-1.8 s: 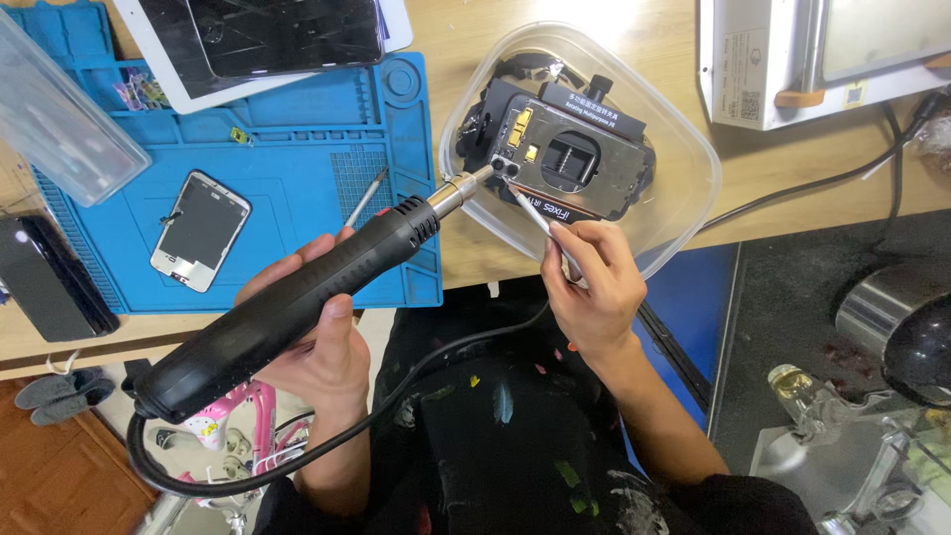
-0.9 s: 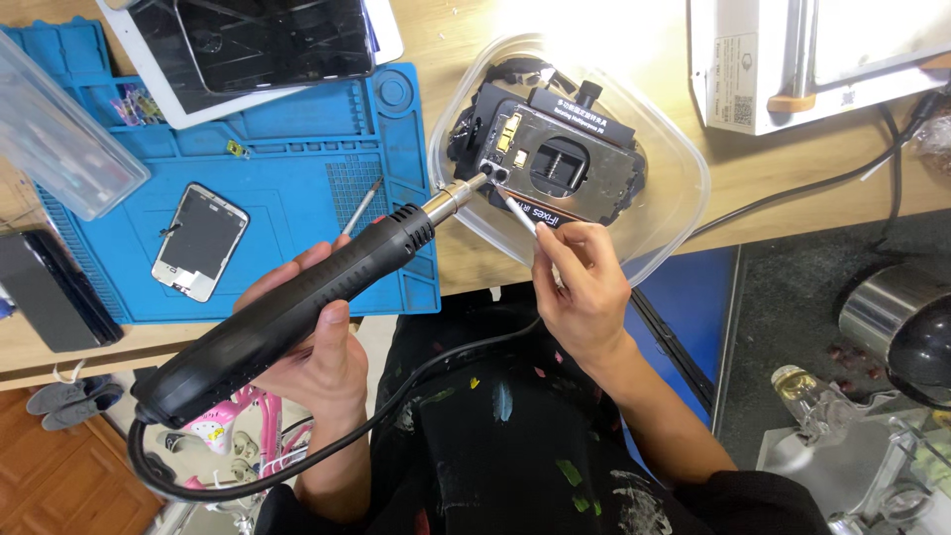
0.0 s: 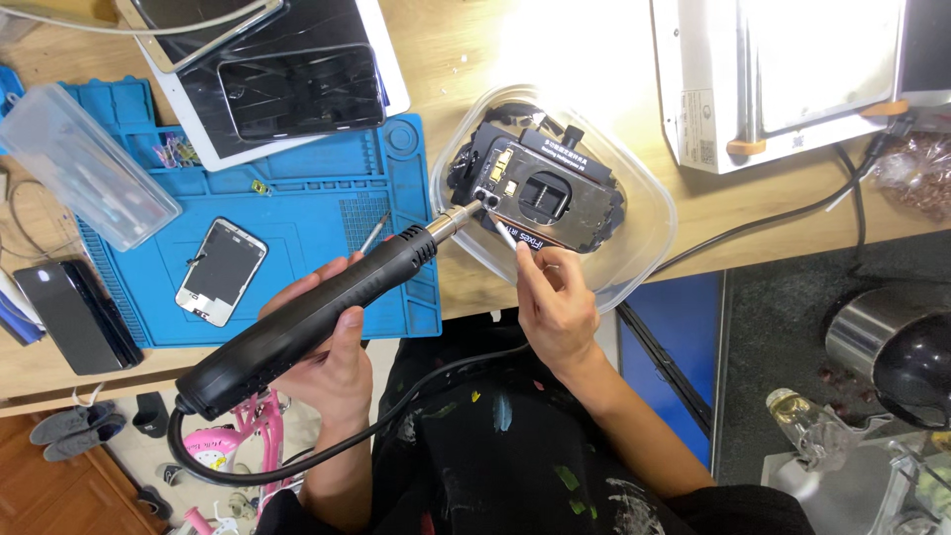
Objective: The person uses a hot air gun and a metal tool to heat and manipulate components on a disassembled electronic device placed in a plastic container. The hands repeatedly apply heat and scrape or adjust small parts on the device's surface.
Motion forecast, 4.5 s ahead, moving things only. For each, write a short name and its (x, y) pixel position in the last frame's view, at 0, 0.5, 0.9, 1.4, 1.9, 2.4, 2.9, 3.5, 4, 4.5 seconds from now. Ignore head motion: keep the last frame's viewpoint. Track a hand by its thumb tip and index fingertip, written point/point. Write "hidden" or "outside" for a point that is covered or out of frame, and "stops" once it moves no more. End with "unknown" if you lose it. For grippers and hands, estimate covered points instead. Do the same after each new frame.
left hand: (354, 301)/(307, 277) (346, 305)/(302, 283) (344, 307)/(298, 283) (350, 305)/(304, 283) (346, 307)/(299, 285) (345, 306)/(299, 285) (346, 305)/(298, 283) (339, 305)/(292, 284) stops

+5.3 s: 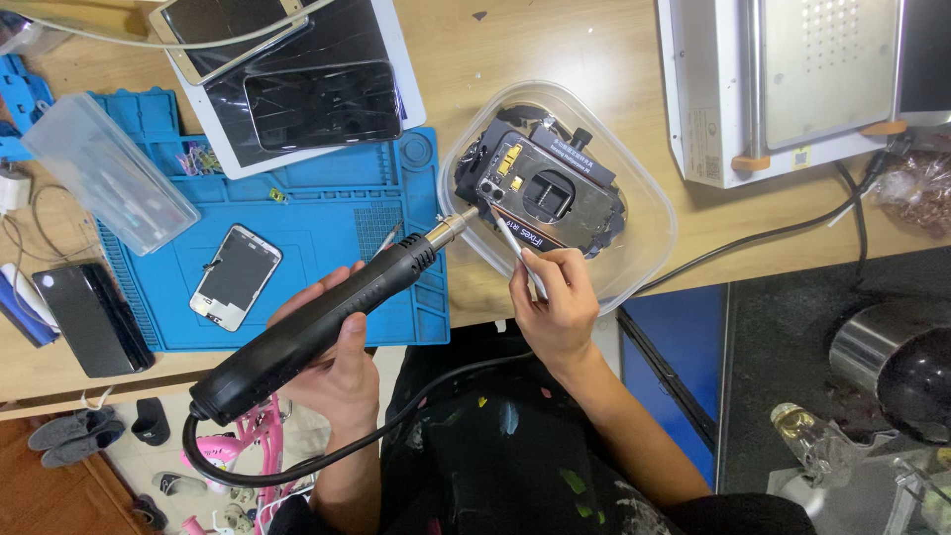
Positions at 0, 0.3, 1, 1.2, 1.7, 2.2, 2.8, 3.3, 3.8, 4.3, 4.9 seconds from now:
black hot air gun: (319, 317) (321, 317) (320, 317) (322, 317) (329, 314) (323, 312) (325, 312) (320, 316) (316, 337) (333, 342) (345, 368)
thin metal scraping tool: (514, 245) (516, 247) (516, 242) (518, 240) (512, 236) (509, 241) (505, 236) (500, 229) (565, 275) (572, 269) (546, 255)
clear plastic container: (557, 196) (557, 196) (557, 196) (557, 196) (557, 196) (557, 196) (557, 196) (557, 196) (574, 259) (568, 219) (551, 198)
phone housing clamped in black repair fixture: (545, 192) (545, 192) (545, 192) (545, 192) (545, 192) (545, 192) (545, 192) (545, 192) (554, 250) (547, 223) (528, 199)
left hand: (356, 308)/(312, 287) (357, 308)/(312, 286) (357, 305)/(314, 286) (359, 307)/(313, 287) (361, 305)/(317, 285) (359, 300)/(313, 282) (361, 300)/(316, 282) (356, 302)/(308, 285) (351, 319)/(307, 301) (369, 336)/(322, 310) (381, 353)/(339, 337)
right hand: (519, 260)/(526, 251) (519, 260)/(526, 249) (521, 261)/(525, 247) (522, 259)/(524, 244) (523, 262)/(519, 236) (525, 273)/(517, 244) (524, 277)/(511, 236) (516, 266)/(504, 225) (594, 290)/(575, 266) (600, 277)/(573, 263) (574, 260)/(546, 251)

